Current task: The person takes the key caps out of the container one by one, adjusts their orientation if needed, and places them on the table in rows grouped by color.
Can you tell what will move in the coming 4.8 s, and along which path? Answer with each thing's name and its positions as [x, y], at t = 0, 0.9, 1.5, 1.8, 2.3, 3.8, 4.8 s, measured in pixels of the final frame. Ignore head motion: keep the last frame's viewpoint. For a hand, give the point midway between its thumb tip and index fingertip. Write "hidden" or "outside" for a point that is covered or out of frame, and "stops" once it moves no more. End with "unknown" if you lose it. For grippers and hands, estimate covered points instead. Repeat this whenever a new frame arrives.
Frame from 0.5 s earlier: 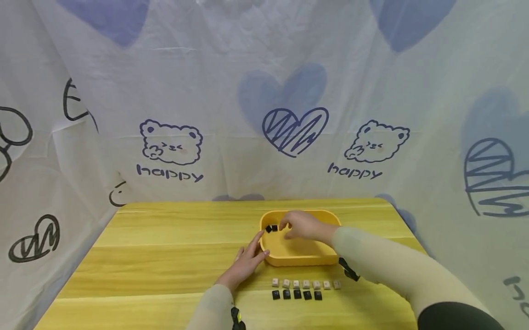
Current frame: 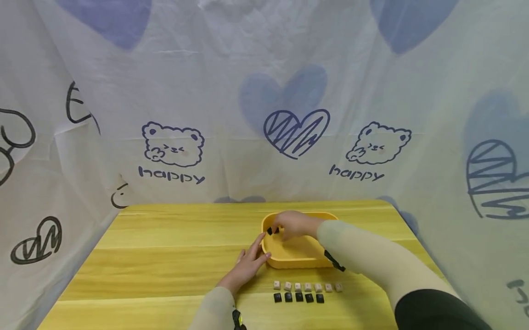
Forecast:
black key cap: [276, 230] [284, 235] [289, 239] [294, 237] [308, 245] [332, 298] [332, 297]
right hand: [276, 232] [284, 233] [288, 238] [289, 237] [303, 243] [326, 290] [326, 286]

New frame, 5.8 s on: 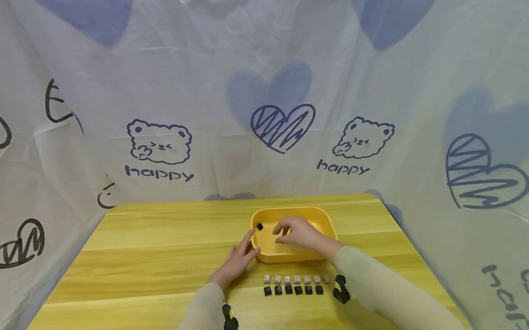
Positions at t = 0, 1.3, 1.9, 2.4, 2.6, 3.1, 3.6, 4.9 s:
black key cap: [260, 226] [262, 229] [269, 236] [282, 236] [288, 236] [297, 235] [314, 249] [330, 288]
right hand: [272, 234] [260, 229] [268, 235] [279, 234] [284, 235] [292, 234] [308, 248] [324, 282]

